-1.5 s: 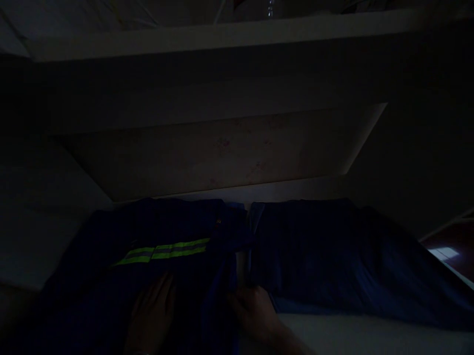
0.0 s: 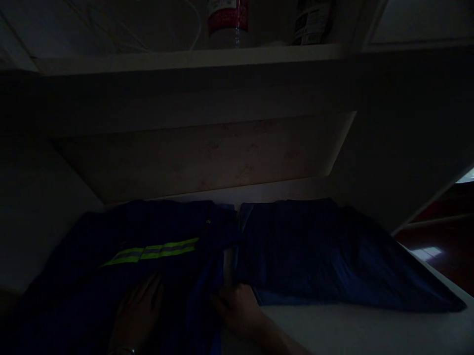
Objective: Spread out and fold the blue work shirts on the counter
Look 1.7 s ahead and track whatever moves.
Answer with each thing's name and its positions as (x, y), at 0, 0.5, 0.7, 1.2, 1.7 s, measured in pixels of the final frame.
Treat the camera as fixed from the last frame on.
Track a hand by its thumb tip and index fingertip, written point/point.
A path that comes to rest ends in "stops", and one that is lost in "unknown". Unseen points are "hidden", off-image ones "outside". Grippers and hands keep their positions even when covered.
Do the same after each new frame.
left hand: (159, 291)/(161, 276) (159, 290)/(159, 277) (159, 291)/(160, 277) (237, 257)/(238, 255) (251, 231)/(254, 233)
right hand: (214, 296)/(220, 311) (215, 297)/(221, 312) (214, 298)/(221, 313) (320, 221)/(315, 220) (369, 246)/(367, 243)

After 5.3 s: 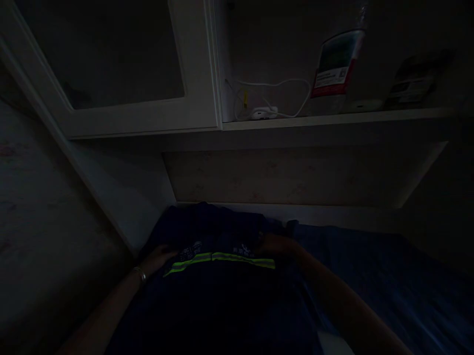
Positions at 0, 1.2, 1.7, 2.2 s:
navy work shirt with reflective stripe: (211, 301) (202, 328) (203, 313) (203, 299)
right hand: (256, 254)/(253, 251) outside/(308, 333) outside outside

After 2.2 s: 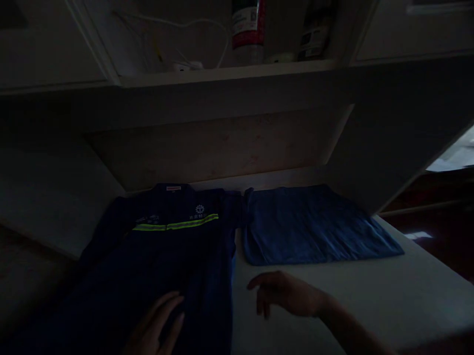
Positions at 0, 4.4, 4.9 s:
lighter blue work shirt with thin yellow stripe: (311, 227) (174, 300) (167, 296)
left hand: (188, 311)/(192, 291) outside unknown
right hand: (261, 296)/(248, 291) (226, 283)/(228, 285) (235, 323)/(237, 333)

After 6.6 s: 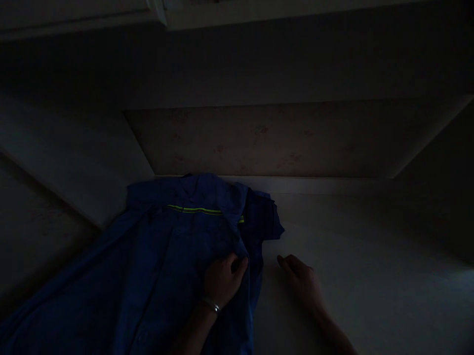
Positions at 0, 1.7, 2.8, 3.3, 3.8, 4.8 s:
lighter blue work shirt with thin yellow stripe: (170, 281) (247, 302) (326, 282) (325, 276) (317, 258) (316, 299)
right hand: (280, 258)/(283, 272) (320, 202)/(306, 181) unknown

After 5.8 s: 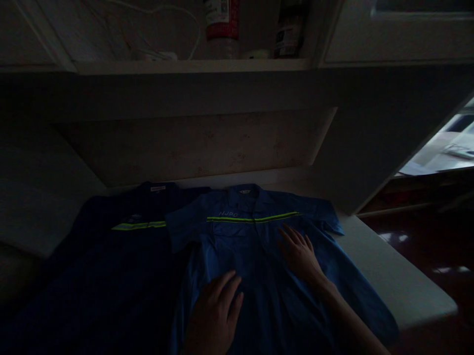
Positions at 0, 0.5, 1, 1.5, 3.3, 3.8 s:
lighter blue work shirt with thin yellow stripe: (267, 276) (267, 276) (260, 263) (265, 257) hidden hidden
left hand: (238, 302)/(241, 282) (187, 241)/(185, 240) (180, 229)/(180, 229) (187, 206)/(185, 201) (233, 225)/(232, 217) (232, 225)/(232, 217)
right hand: (281, 244)/(279, 231) (272, 227)/(271, 220) stops

